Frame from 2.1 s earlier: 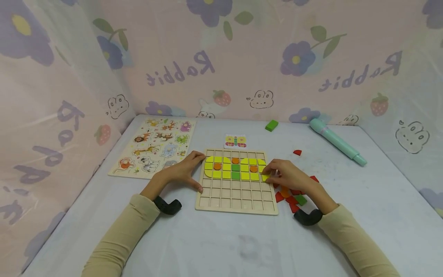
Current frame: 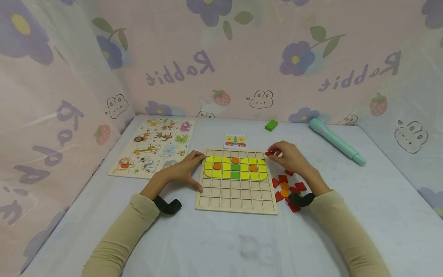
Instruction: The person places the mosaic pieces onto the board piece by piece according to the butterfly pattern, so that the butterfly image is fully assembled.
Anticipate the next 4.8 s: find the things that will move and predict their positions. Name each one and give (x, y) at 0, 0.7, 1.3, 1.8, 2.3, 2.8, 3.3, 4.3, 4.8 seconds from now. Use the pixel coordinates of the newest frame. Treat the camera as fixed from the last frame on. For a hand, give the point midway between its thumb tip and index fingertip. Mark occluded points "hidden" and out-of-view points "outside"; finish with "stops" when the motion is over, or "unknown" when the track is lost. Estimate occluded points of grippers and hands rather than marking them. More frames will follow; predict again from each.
red quarter-circle tile: (269, 153) (207, 182) stops
red square tile: (289, 172) (289, 172) (289, 172) (289, 171) (290, 170) (272, 170) (221, 184) (216, 183) (216, 183)
right hand: (271, 155) (207, 184) (209, 183) (264, 170) (291, 171) (272, 173) (220, 184) (256, 179) (302, 178)

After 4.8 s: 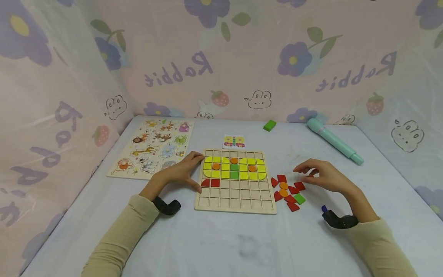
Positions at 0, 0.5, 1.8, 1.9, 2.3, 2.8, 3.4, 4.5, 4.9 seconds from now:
red square tile: (311, 179) (311, 179) (226, 183) stops
green square tile: (299, 199) (299, 199) (299, 199) (299, 199) (299, 199) (299, 199) (298, 198) (250, 180) (236, 182)
right hand: (300, 178) (312, 180) (226, 185) (225, 185) (227, 183) (272, 177) (300, 198) (251, 184) (235, 184)

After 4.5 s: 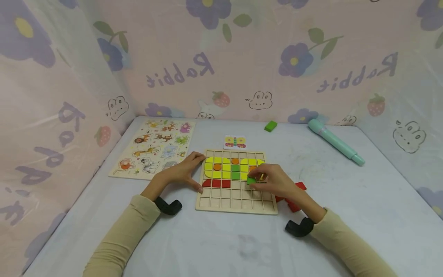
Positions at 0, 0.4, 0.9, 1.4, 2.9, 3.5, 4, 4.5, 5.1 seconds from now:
green square tile: (251, 181) (237, 182) stops
red square tile: (283, 179) (283, 179) (283, 179) hidden (246, 184) stops
red square tile: (301, 186) (301, 186) (301, 186) (301, 186) (301, 186) (301, 186) (301, 186) (300, 185) (261, 183)
right hand: (252, 184) (236, 184) (236, 185) (275, 176) (248, 186) (254, 185) (297, 185) (303, 187) (262, 186)

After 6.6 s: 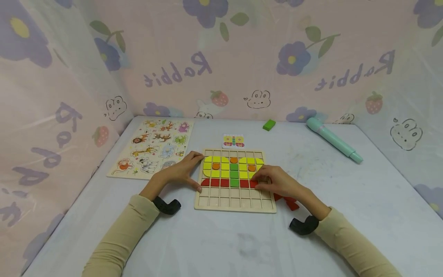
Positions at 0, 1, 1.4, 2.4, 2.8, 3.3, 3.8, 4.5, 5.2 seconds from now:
red quarter-circle tile: hidden (279, 172) (280, 172) (264, 184) stops
red quarter-circle tile: (277, 197) (277, 197) (277, 197) (277, 197) (277, 197) (277, 194) (280, 184) (277, 187) (264, 192)
orange round tile: (283, 192) (283, 192) (283, 192) (283, 192) (283, 192) (283, 192) (292, 186) hidden hidden
right hand: (255, 185) (282, 172) (283, 173) (266, 187) (272, 185) (279, 197) (282, 187) (280, 188) (265, 193)

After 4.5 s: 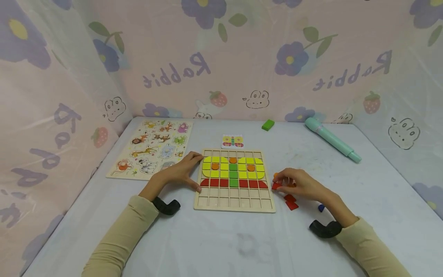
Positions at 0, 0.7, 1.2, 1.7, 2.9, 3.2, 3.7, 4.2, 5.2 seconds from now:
red quarter-circle tile: (276, 186) (264, 192) stops
orange round tile: hidden hidden (278, 176) (266, 184) (254, 193) stops
red quarter-circle tile: hidden hidden hidden hidden (298, 187) (299, 187) (304, 189) (294, 186) (245, 192)
right hand: (279, 188) (264, 193) (281, 177) (268, 186) (301, 189) (301, 189) (306, 191) (295, 190) (246, 195)

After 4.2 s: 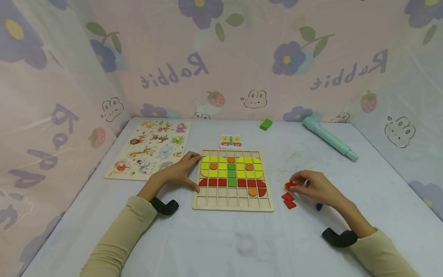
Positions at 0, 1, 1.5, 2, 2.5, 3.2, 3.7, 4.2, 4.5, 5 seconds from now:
red quarter-circle tile: (291, 185) (244, 191) stops
blue semicircle tile: (319, 206) (319, 206) (319, 206) (319, 206) (319, 206) (312, 200) (264, 192) (233, 190) stops
right hand: (293, 189) (244, 194) (243, 194) (270, 187) (323, 199) (314, 203) (265, 195) (233, 193) (232, 193) (245, 186)

